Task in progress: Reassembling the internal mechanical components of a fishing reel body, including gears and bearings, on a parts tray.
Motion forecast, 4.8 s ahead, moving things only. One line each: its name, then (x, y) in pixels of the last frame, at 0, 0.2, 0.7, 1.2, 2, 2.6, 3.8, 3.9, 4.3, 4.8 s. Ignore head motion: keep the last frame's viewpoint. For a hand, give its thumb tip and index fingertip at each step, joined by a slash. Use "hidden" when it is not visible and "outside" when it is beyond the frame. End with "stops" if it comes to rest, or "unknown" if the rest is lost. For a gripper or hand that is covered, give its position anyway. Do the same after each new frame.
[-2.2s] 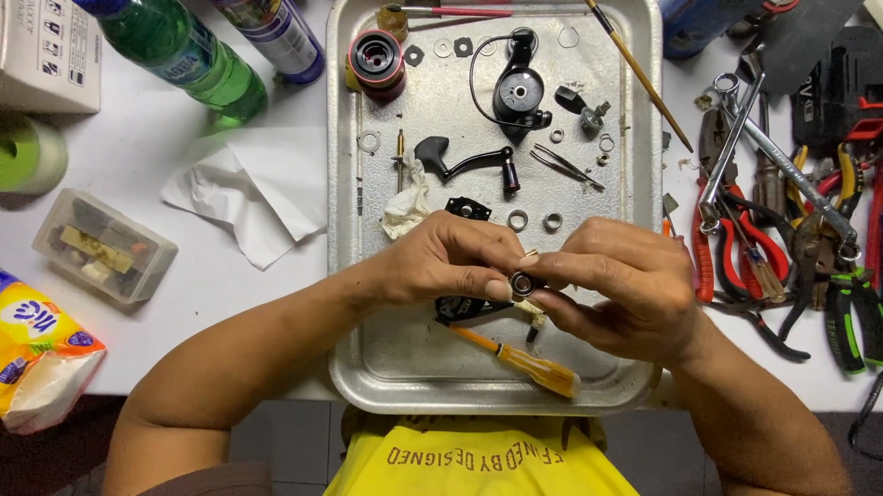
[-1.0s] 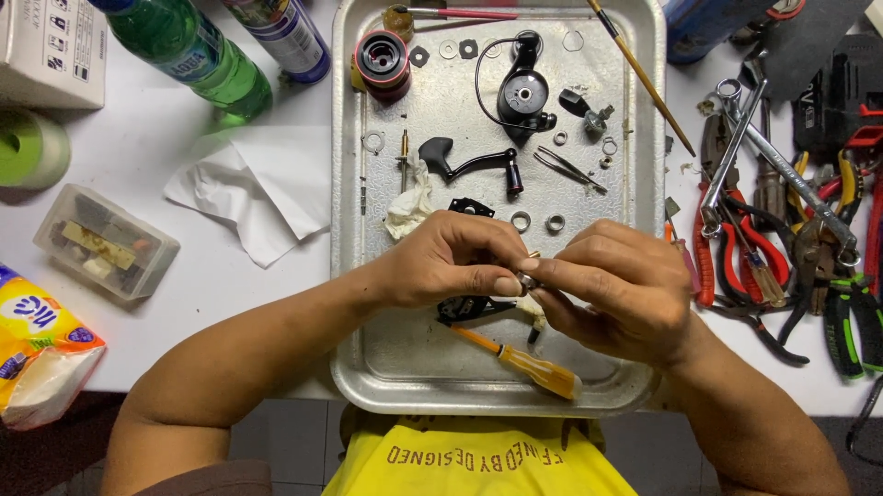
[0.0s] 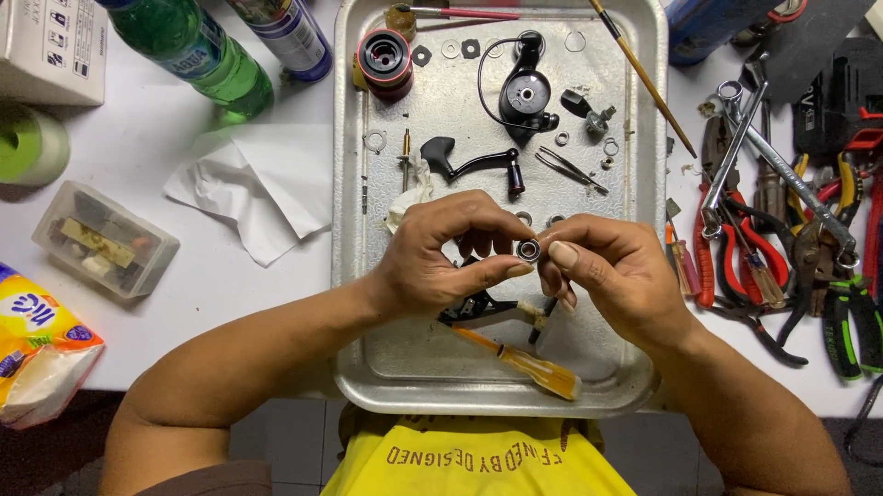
left hand: (528, 266)/(529, 234) (528, 267)/(530, 234) (531, 265)/(530, 232) (531, 260)/(534, 231) (530, 258)/(533, 236) (529, 258)/(535, 236) (529, 263)/(534, 235) (527, 265)/(532, 244) (516, 247)/(514, 216) (517, 252)/(514, 207)
right hand: (556, 246)/(537, 249) (552, 252)/(533, 249) (548, 253)/(542, 251) (546, 253)/(542, 251) (545, 255)/(538, 254) (548, 253)/(539, 253) (531, 250)/(533, 247) (532, 252)/(535, 249) (533, 242)/(527, 238) (538, 249)/(529, 257)

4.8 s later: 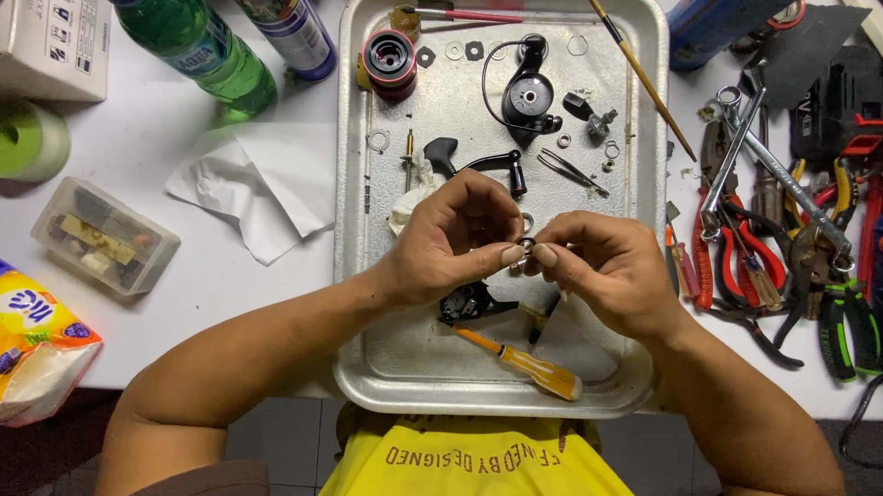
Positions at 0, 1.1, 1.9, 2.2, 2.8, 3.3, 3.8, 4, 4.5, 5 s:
small metal ball bearing: (526, 244) (528, 248) (505, 209) (497, 195) (377, 116) (286, 122) (336, 166) (350, 152) (422, 177) (430, 214)
creased white tissue sheet: (259, 187) (259, 187) (259, 187) (259, 187) (259, 187) (172, 190) (162, 203) (296, 252) (251, 188) (251, 188)
left hand: (520, 251)/(518, 206) (529, 263)/(531, 236) (500, 216)/(497, 173) (496, 206)/(486, 171) (380, 134)/(334, 77) (292, 140)/(195, 27) (329, 190)/(245, 69) (344, 165)/(276, 64) (421, 185)/(420, 130) (423, 223)/(441, 174)
right hand: (541, 249)/(532, 257) (543, 252)/(537, 260) (539, 236)/(536, 207) (652, 146)/(648, 144) (503, 198)/(515, 175) (246, 181)/(232, 164) (297, 194)/(307, 203) (324, 226)/(316, 194) (826, 122)/(829, 118) (841, 99)/outside

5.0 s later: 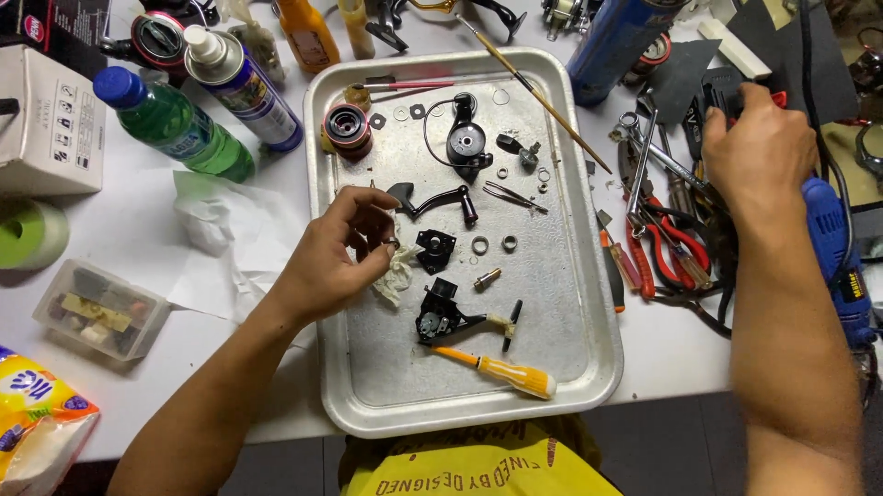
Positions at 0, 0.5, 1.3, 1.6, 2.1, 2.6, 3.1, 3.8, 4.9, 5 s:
small metal ball bearing: (392, 244) (390, 249) (404, 254) (400, 256) (365, 233) (369, 228) (388, 238) (444, 216) (457, 227) (457, 228)
orange oil bottle with black nozzle: (306, 32) (306, 32) (306, 32) (306, 32) (306, 32) (298, 18) (374, 70) (524, 173) (519, 169) (518, 169)
left hand: (387, 252)/(397, 209) (392, 255)/(389, 214) (397, 264)/(403, 219) (395, 261)/(399, 221) (362, 241)/(352, 206) (363, 238)/(354, 202) (378, 247)/(369, 210) (436, 222)/(432, 186) (454, 223)/(446, 197) (452, 226)/(445, 196)
right hand: (715, 110)/(745, 94) (742, 70)/(758, 54) (649, 109)/(658, 109) (561, 152)/(569, 154) (327, 53)/outside (323, 33)/(324, 16) unknown

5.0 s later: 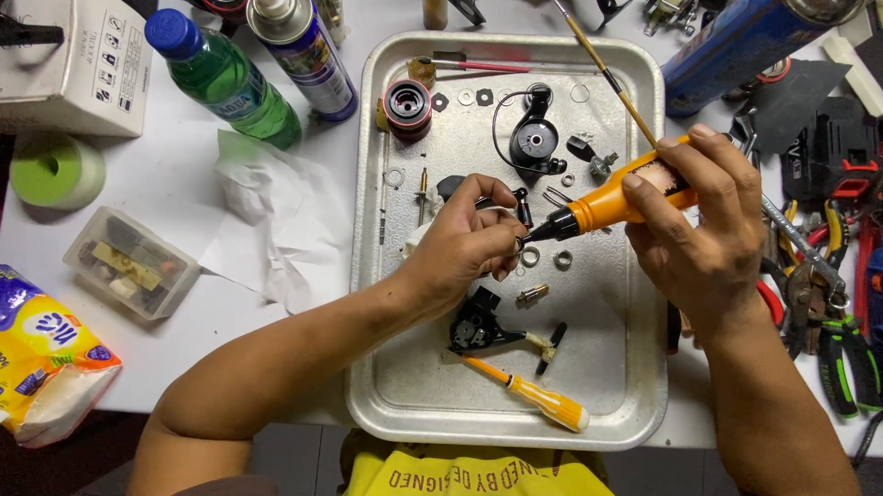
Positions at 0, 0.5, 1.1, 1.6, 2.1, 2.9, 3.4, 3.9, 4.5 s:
orange oil bottle with black nozzle: (614, 200) (624, 194) (662, 179) (616, 225) (617, 236) (626, 240) stops
right hand: (642, 181)/(631, 181) (642, 195)/(646, 172) (639, 208)/(681, 168) (610, 256)/(622, 197) (611, 263)/(608, 213) (726, 262)/(782, 148) (604, 372)/(588, 230) (630, 348)/(611, 219) (612, 357)/(598, 232)

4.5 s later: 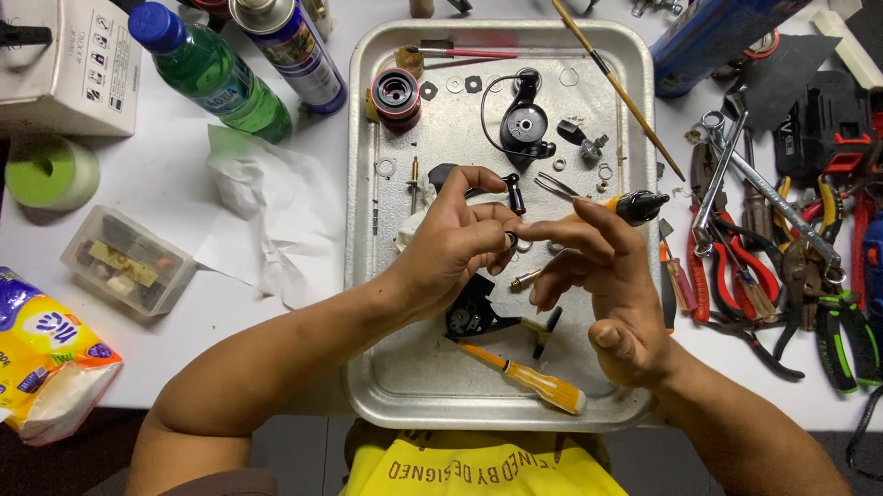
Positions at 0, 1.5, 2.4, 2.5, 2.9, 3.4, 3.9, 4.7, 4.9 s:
right hand: (597, 329)/(583, 208) (586, 329)/(571, 221) (583, 331)/(569, 221) (583, 328)/(569, 224) (586, 326)/(572, 228) (595, 315)/(582, 235) (591, 321)/(569, 227) (619, 308)/(595, 234) (613, 305)/(574, 230)

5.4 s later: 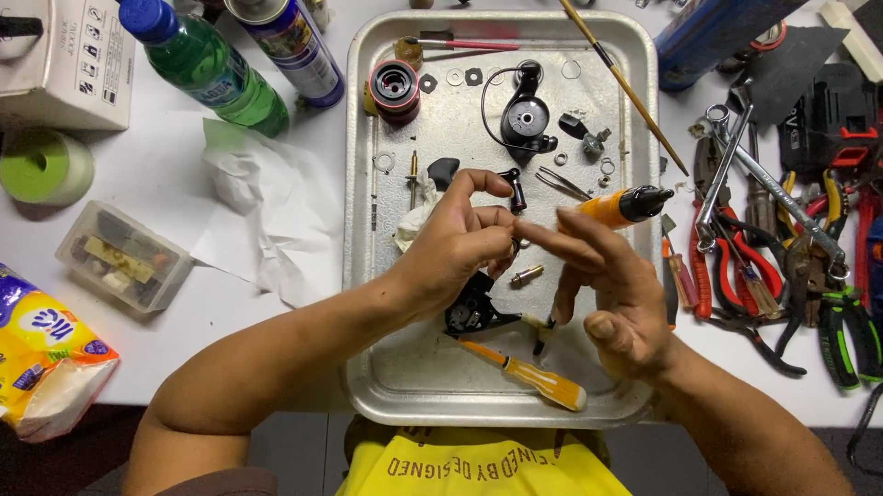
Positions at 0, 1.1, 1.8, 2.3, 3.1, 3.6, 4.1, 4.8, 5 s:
right hand: (599, 315)/(572, 218) (592, 317)/(572, 221) (587, 337)/(553, 230) (575, 331)/(550, 214) (583, 340)/(547, 229) (584, 334)/(559, 223) (614, 328)/(563, 233) (593, 345)/(545, 238) (591, 338)/(554, 228)

